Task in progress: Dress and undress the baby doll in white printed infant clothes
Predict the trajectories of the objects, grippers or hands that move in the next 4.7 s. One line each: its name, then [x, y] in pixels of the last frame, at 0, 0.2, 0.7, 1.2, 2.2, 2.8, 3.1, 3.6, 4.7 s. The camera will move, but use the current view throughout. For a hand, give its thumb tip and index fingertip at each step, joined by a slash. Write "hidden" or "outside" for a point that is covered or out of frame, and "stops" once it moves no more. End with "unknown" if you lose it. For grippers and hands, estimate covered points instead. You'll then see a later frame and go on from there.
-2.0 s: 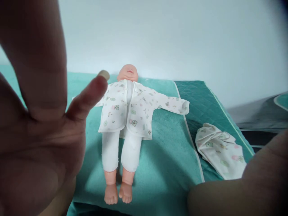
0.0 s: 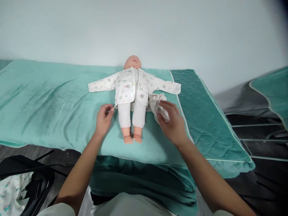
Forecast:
baby doll: [133, 96] [133, 96] [133, 96] [138, 93] [135, 93] stops
white printed baby shirt: [134, 86] [134, 86] [134, 86] [138, 84] [136, 84] [137, 88] [138, 88] [137, 89] [108, 87]
white printed baby pants: [158, 106] [180, 100] [180, 100] [180, 100] [180, 100] [180, 100] [180, 100] [183, 97] [133, 107]
left hand: [114, 108]/[113, 106] [115, 101]/[113, 97] [121, 90]/[122, 90] [126, 89]/[127, 90] [127, 103]/[128, 95] [102, 93]/[100, 94] [98, 97]/[92, 97] [115, 101]/[117, 98] [122, 84]/[121, 83]
right hand: [156, 113]/[156, 103] [144, 115]/[151, 104] [156, 95]/[158, 92] [152, 92]/[153, 86] [145, 99]/[145, 100] unknown

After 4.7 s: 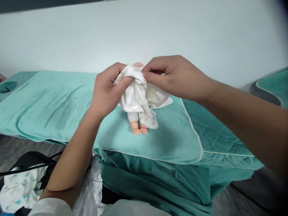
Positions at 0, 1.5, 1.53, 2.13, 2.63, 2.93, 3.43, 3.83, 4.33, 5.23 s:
white printed baby pants: [140, 93] [144, 100] [145, 100] [153, 97] [152, 96] [143, 102] [145, 108] [144, 129] [147, 129] [142, 111]
left hand: [132, 76]/[131, 76] [150, 87]/[145, 92] [151, 89]/[145, 93] [155, 99]/[150, 95] [151, 98]/[148, 96] [139, 81]/[142, 81] [148, 98]/[146, 100] [146, 120]/[143, 121] [151, 122]/[150, 121] [144, 100]/[138, 102]

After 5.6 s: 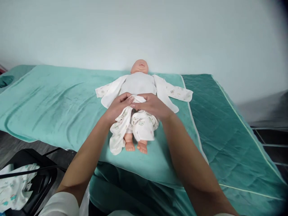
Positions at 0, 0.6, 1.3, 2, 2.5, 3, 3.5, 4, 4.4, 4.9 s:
white printed baby pants: [134, 124] [130, 123] [130, 124] [130, 123] [134, 121] [140, 127] [137, 140] [133, 141] [131, 136] [130, 128]
left hand: [137, 99]/[134, 101] [128, 102]/[124, 104] [127, 105]/[123, 107] [125, 107]/[123, 104] [125, 106]/[129, 102] [139, 125]/[139, 125] [135, 146]/[138, 137] [122, 150]/[122, 149] [120, 139]/[120, 139] [118, 115]/[116, 114]
right hand: [131, 104]/[134, 105] [128, 117]/[126, 111] [127, 119]/[125, 114] [128, 122]/[124, 113] [131, 111]/[128, 105] [136, 115]/[134, 111] [133, 126]/[129, 122] [129, 129]/[133, 127] [128, 124]/[131, 123] [130, 124]/[129, 118]

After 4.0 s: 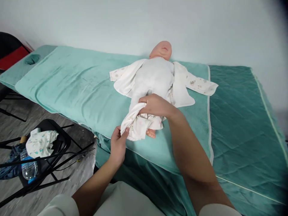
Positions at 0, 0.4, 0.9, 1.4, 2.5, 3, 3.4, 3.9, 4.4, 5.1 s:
white printed baby pants: [140, 122] [138, 118] [138, 112] [146, 106] [142, 110] [141, 112] [141, 113] [141, 113] [144, 109] [147, 99]
left hand: [128, 128]/[128, 128] [127, 118]/[127, 120] [129, 98]/[127, 97] [131, 94]/[131, 92] [131, 96]/[132, 94] [133, 102]/[136, 98] [135, 102]/[134, 102] [135, 104]/[134, 104] [136, 94]/[134, 95] [142, 69]/[140, 71]
right hand: [138, 112]/[141, 111] [137, 107]/[141, 107] [139, 107]/[139, 102] [159, 87]/[157, 92] [149, 100]/[149, 103] [148, 101]/[147, 104] [145, 107]/[145, 106] [147, 112]/[150, 109] [156, 99]/[164, 105] [172, 81]/[173, 86]

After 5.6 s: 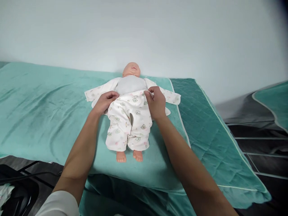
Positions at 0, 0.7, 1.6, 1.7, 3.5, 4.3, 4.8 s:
left hand: [120, 98]/[119, 98] [116, 89]/[113, 90] [118, 101]/[121, 99] [120, 100]/[122, 98] [117, 95]/[120, 95] [118, 94]/[118, 93] [123, 96]/[121, 95]
right hand: [146, 92]/[149, 94] [145, 100]/[147, 98] [145, 106]/[146, 102] [144, 107]/[145, 101] [143, 101]/[145, 100] [148, 96]/[149, 92] [138, 99]/[141, 95]

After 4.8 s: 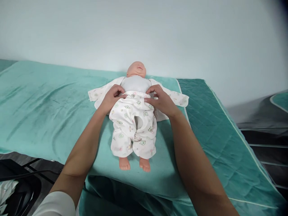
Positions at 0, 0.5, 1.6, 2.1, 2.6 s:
white printed baby pants: [134, 122] [134, 119] [136, 115] stops
left hand: [127, 96]/[124, 95] [126, 85]/[123, 88] [124, 79]/[122, 80] [125, 83]/[129, 80] [120, 91]/[124, 85]
right hand: [143, 99]/[146, 95] [140, 88]/[144, 90] [144, 83]/[147, 86] [145, 81]/[142, 80] [149, 91]/[145, 86]

